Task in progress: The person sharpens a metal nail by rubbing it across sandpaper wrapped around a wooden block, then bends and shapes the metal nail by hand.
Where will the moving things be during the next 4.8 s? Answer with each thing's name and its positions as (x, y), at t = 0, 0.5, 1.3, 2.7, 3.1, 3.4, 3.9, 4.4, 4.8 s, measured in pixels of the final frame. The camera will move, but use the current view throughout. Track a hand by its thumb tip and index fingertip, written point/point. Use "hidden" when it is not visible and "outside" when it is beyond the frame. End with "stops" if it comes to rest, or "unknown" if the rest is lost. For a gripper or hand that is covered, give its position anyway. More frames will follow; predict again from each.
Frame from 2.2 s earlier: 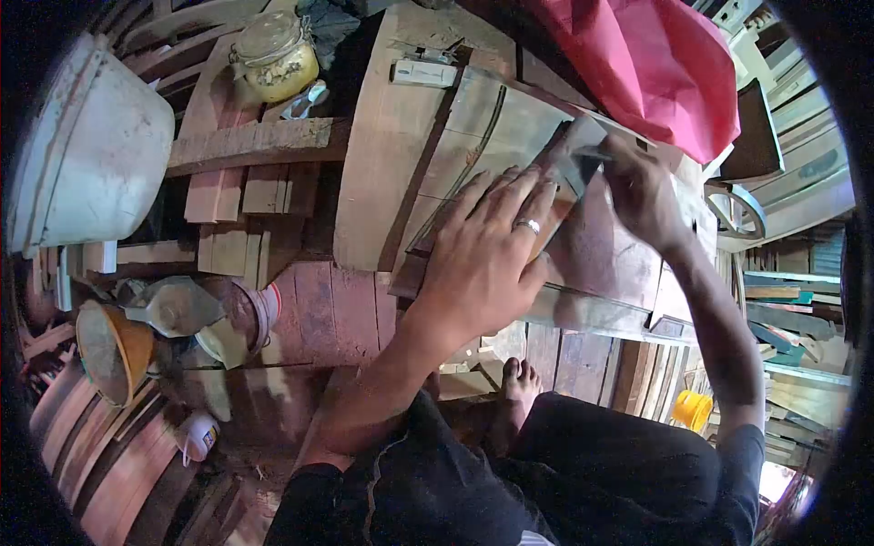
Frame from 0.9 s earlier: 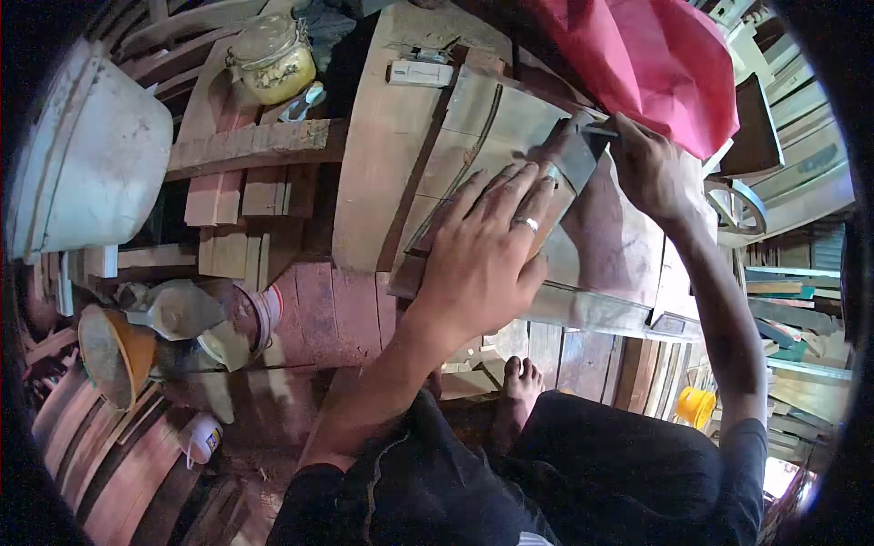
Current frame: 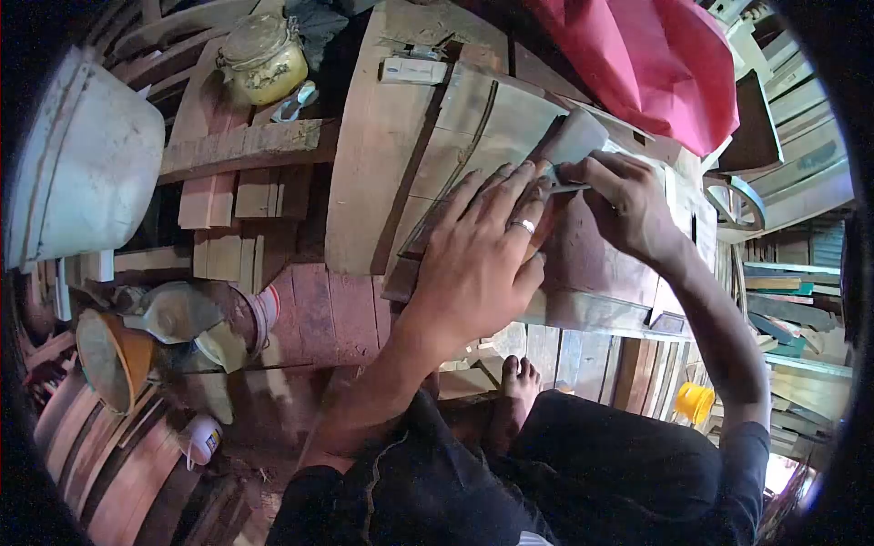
bent metal nail: (569, 188) (604, 132) (586, 148) (599, 128) (630, 129) (582, 202) (601, 143) (579, 208) (582, 212)
right hand: (590, 188)/(578, 168) (611, 144)/(604, 130) (598, 160)/(592, 145) (621, 146)/(612, 124) (637, 132)/(625, 116) (602, 189)/(587, 174) (618, 151)/(602, 131) (590, 202)/(581, 183) (595, 208)/(579, 176)

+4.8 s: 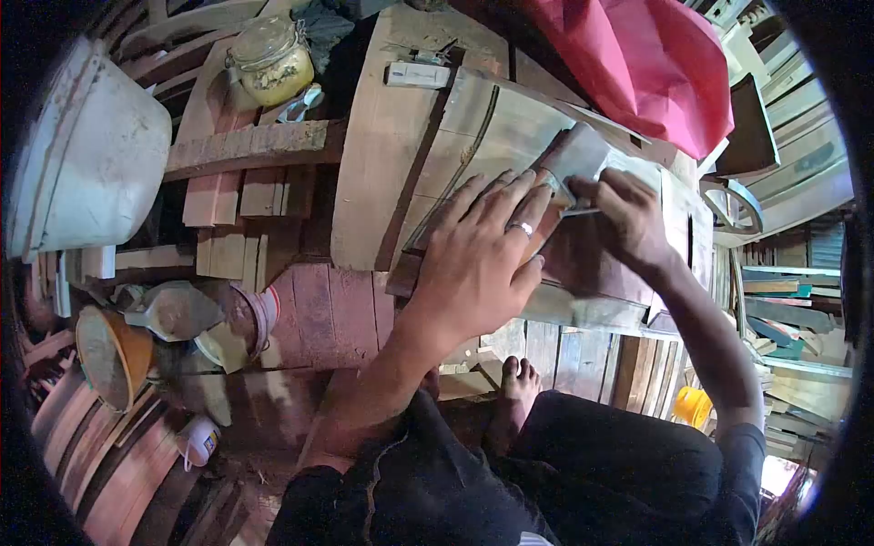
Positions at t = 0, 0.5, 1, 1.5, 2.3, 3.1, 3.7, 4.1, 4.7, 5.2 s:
bent metal nail: (580, 212) (599, 151) (582, 193) (594, 147) (599, 149) (574, 187) (594, 134) (590, 133) (580, 138) (565, 150)
right hand: (593, 207)/(577, 177) (608, 159)/(597, 136) (592, 197)/(574, 171) (597, 166)/(599, 146) (607, 167)/(601, 148) (585, 199)/(577, 177) (606, 162)/(602, 138) (600, 166)/(592, 148) (601, 165)/(594, 141) (579, 164)/(569, 139)

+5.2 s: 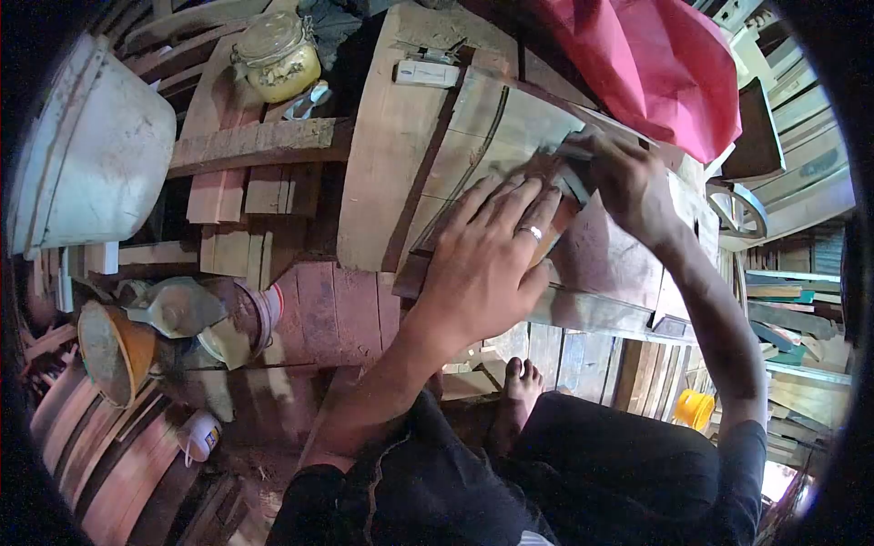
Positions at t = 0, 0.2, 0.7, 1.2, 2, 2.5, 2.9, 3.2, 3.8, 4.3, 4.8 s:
bent metal nail: (575, 153) (572, 154) (581, 145) (577, 193) (612, 159) (594, 166) (595, 161) (569, 191) (562, 202) (555, 213) (551, 222)
left hand: (542, 260)/(551, 188) (541, 263)/(549, 191) (541, 261)/(556, 190) (536, 260)/(553, 188) (542, 259)/(555, 184) (546, 259)/(552, 166) (548, 255)/(562, 176) (547, 239)/(545, 213) (534, 223)/(528, 202) (559, 264)/(542, 190) (550, 258)/(541, 209)
right hand: (588, 167)/(579, 142) (594, 167)/(579, 139) (605, 162)/(588, 134) (599, 195)/(580, 170) (609, 171)/(602, 149) (580, 199)/(571, 200) (589, 193)/(580, 199) (585, 222)/(565, 182) (570, 212)/(568, 188) (560, 214)/(540, 195) (557, 227)/(539, 203)

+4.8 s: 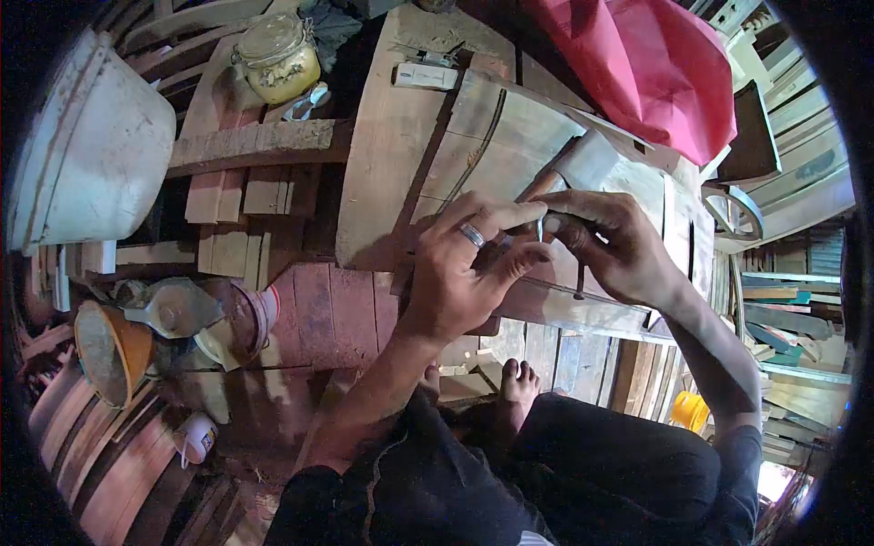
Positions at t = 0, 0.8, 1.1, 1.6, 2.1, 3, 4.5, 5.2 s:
bent metal nail: (548, 222) (554, 212) (551, 209) (538, 218) (540, 218) (546, 221) (550, 242) (553, 241)
left hand: (547, 257)/(538, 209) (547, 250)/(541, 202) (534, 234)/(526, 201) (516, 225)/(514, 204) (527, 224)/(523, 189) (545, 247)/(533, 206) (542, 254)/(542, 186) (531, 235)/(532, 190)
right hand: (553, 227)/(536, 204) (562, 217)/(548, 199) (559, 217)/(549, 199) (546, 235)/(536, 250) (551, 233)/(542, 248) (556, 223)/(537, 218) (596, 184)/(576, 202) (586, 194)/(572, 205)

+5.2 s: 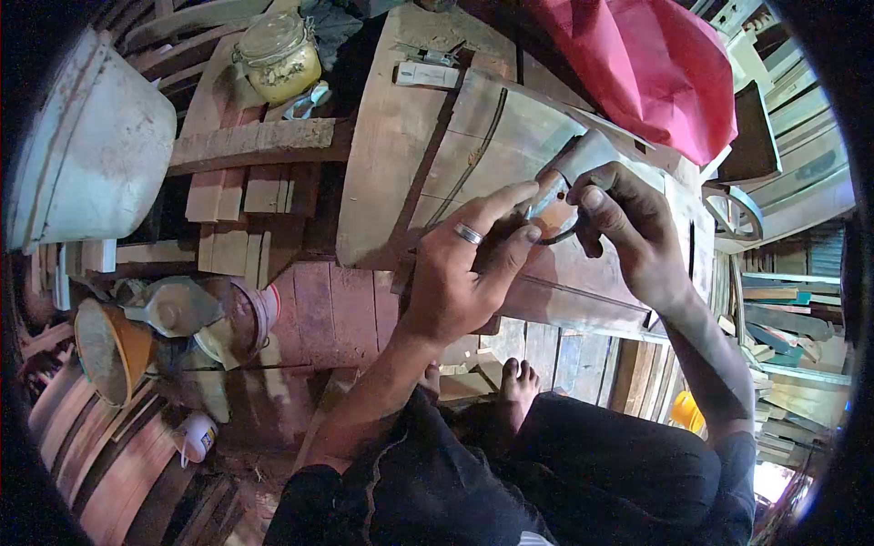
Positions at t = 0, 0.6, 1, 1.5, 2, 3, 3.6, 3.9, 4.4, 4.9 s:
bent metal nail: (553, 239) (562, 218) (552, 208) (549, 207) (562, 202) (543, 208) (556, 221) (549, 215) (544, 216) (542, 219)
left hand: (531, 234)/(532, 188) (536, 237)/(527, 216) (554, 258)/(534, 236) (553, 256)/(527, 241) (533, 240)/(534, 210) (524, 229)/(520, 206) (534, 244)/(540, 212) (531, 246)/(535, 217) (530, 253)/(540, 226) (528, 253)/(540, 226)
right hand: (587, 193)/(573, 203) (588, 217)/(576, 199) (586, 220)/(571, 198) (578, 224)/(565, 202) (593, 189)/(574, 183) (551, 242)/(538, 226) (564, 242)/(545, 192) (557, 253)/(541, 183) (554, 250)/(544, 193) (556, 250)/(550, 199)

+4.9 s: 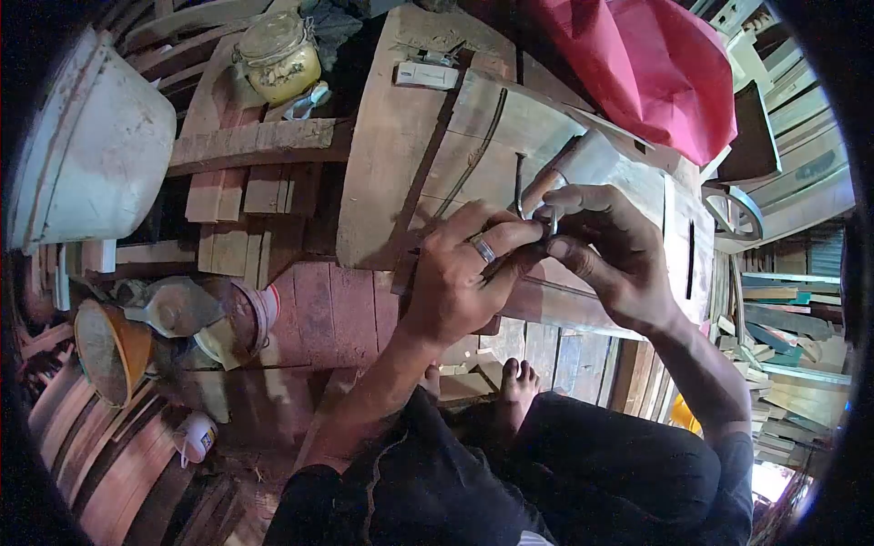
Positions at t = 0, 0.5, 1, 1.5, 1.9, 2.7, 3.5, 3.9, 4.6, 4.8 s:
bent metal nail: (541, 218) (542, 216) (540, 213) (541, 217) (547, 227) (550, 228) (550, 261) (545, 268) (623, 165) (605, 162)
left hand: (527, 253)/(539, 226) (530, 252)/(536, 224) (525, 252)/(535, 219) (532, 245)/(537, 221) (543, 254)/(530, 214) (546, 258)/(537, 221) (527, 237)/(524, 216) (519, 235)/(515, 218) (546, 252)/(543, 237) (546, 252)/(546, 238)
right hand: (555, 250)/(549, 199) (550, 248)/(534, 187) (555, 239)/(540, 177) (552, 239)/(533, 201) (565, 224)/(544, 204) (560, 218)/(539, 217) (566, 213)/(538, 239) (586, 224)/(541, 237) (625, 133)/(618, 125) (613, 147)/(608, 138)

